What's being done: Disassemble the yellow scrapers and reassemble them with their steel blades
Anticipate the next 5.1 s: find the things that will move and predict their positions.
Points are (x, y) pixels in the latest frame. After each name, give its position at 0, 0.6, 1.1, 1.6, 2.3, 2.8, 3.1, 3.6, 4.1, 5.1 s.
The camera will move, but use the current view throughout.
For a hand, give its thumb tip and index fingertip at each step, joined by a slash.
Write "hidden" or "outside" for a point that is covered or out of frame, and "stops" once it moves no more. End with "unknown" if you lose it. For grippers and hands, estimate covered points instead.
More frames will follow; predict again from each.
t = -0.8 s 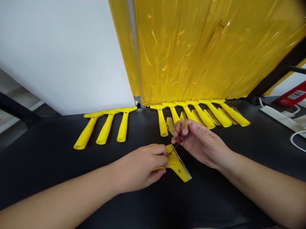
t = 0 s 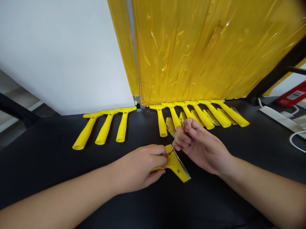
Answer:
small dark red screwdriver: (181, 139) (182, 139) (184, 137) (182, 138) (191, 149) (189, 156) (189, 159) (192, 156) (200, 152) (194, 149)
left hand: (163, 172)/(162, 175) (163, 172)/(162, 176) (163, 171)/(162, 175) (163, 171)/(162, 175) (163, 171)/(166, 173) (164, 170)/(167, 172) stops
right hand: (191, 127)/(193, 133) (188, 124)/(190, 130) (192, 121)/(189, 130) (190, 120)/(190, 129) (191, 135)/(197, 146) (188, 167)/(196, 161) (188, 164)/(185, 160) (195, 139)/(196, 167) (197, 128)/(200, 160) (202, 136)/(190, 148)

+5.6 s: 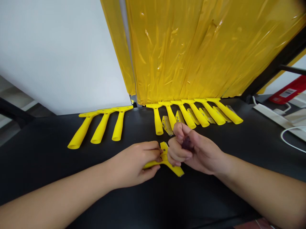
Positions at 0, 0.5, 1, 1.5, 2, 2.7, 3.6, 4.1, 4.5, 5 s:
yellow plastic scraper handle: (164, 160) (163, 161) (162, 154) (158, 140) (158, 139) (151, 135) (164, 147) (164, 148) (154, 133) (150, 134)
small dark red screwdriver: (185, 144) (183, 144) (201, 132) (189, 141) (185, 140) (177, 152) (184, 144) (184, 144) (191, 133) (175, 151)
left hand: (158, 167)/(161, 168) (157, 169)/(162, 168) (154, 160)/(158, 163) (152, 149)/(155, 150) (153, 150)/(154, 150) (144, 144)/(145, 145) (155, 156)/(158, 156) (157, 157)/(160, 156) (149, 144)/(148, 144) (146, 142)/(145, 142)
right hand: (192, 130)/(185, 143) (187, 132)/(185, 142) (213, 103)/(199, 124) (172, 149)/(166, 138) (167, 149)/(168, 144) (167, 160)/(168, 160) (168, 144)/(164, 139) (167, 145)/(164, 144) (174, 135)/(172, 134) (167, 156)/(165, 154)

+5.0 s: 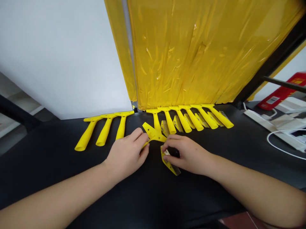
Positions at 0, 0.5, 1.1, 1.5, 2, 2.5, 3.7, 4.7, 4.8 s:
yellow plastic scraper handle: (151, 136) (153, 148) (188, 115) (186, 116) (185, 117) (184, 118) (160, 129) (141, 126) (141, 125)
steel blade with yellow clamp plate: (170, 163) (170, 163) (173, 165) (171, 162) (153, 155) (149, 133) (151, 129) stops
small dark red screwdriver: (173, 152) (165, 147) (198, 119) (196, 120) (195, 121) (195, 121) (174, 137) (167, 141) (167, 140)
left hand: (146, 143)/(146, 143) (160, 132)/(147, 135) (167, 163)/(174, 159) (169, 168)/(175, 165) (151, 161)/(156, 161) (148, 139)/(151, 139) (173, 153)/(163, 137) (141, 137)/(144, 127) (141, 135)/(144, 125)
right hand: (166, 156)/(163, 154) (156, 164)/(166, 145) (185, 120)/(190, 111) (183, 121)/(188, 113) (183, 122)/(188, 114) (182, 122)/(188, 115) (163, 136)/(166, 132) (163, 141)/(156, 136) (163, 141)/(157, 136)

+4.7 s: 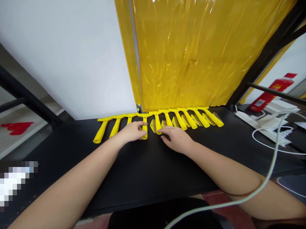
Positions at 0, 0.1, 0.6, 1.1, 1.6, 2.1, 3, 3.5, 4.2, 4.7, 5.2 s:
small dark red screwdriver: (166, 136) (166, 136) (167, 136) (180, 122) (181, 123) (182, 118) (173, 128) (170, 131) (168, 136) (169, 139) (170, 137)
yellow scraper with steel blade: (129, 121) (129, 121) (129, 121) (129, 121) (130, 123) (123, 118) (151, 148) (155, 146) stops
left hand: (144, 133)/(147, 126) (145, 132)/(147, 124) (148, 128)/(149, 125) (150, 130)/(147, 123) (136, 129)/(133, 124) (126, 124)/(126, 117) (152, 158)/(156, 151) (161, 155)/(159, 152) (162, 156)/(159, 153) (163, 156)/(162, 153) unknown
right hand: (163, 137)/(157, 133) (163, 136)/(158, 133) (163, 137)/(159, 134) (174, 124)/(172, 122) (175, 125)/(173, 124) (177, 119)/(173, 118) (173, 123)/(175, 120) (170, 128)/(172, 124) (164, 141)/(166, 137) stops

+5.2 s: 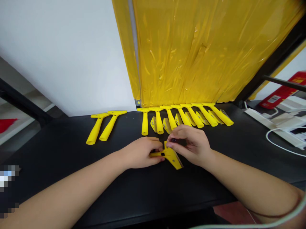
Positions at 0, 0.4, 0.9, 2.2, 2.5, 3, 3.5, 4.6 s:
small dark red screwdriver: (176, 141) (174, 133) (171, 130) (175, 131) (177, 135) (180, 135) (179, 136) (176, 133)
right hand: (168, 146)/(171, 143) (171, 131)/(177, 129) (174, 127)/(168, 123) (178, 125)/(178, 132) (180, 123)/(174, 131) (184, 117)/(177, 128) (181, 121)/(177, 130) (178, 120)/(180, 127)

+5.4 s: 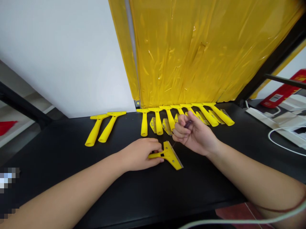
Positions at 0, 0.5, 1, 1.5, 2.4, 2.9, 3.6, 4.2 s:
small dark red screwdriver: (183, 130) (182, 140) (178, 149) (175, 153) (178, 152) (178, 148) (177, 149) (178, 145)
right hand: (187, 110)/(185, 127) (179, 125)/(182, 138) (177, 145)/(179, 148) (176, 163)/(181, 157) (180, 144)/(182, 153) (179, 133)/(182, 147) (178, 143)/(177, 148) (178, 133)/(176, 149)

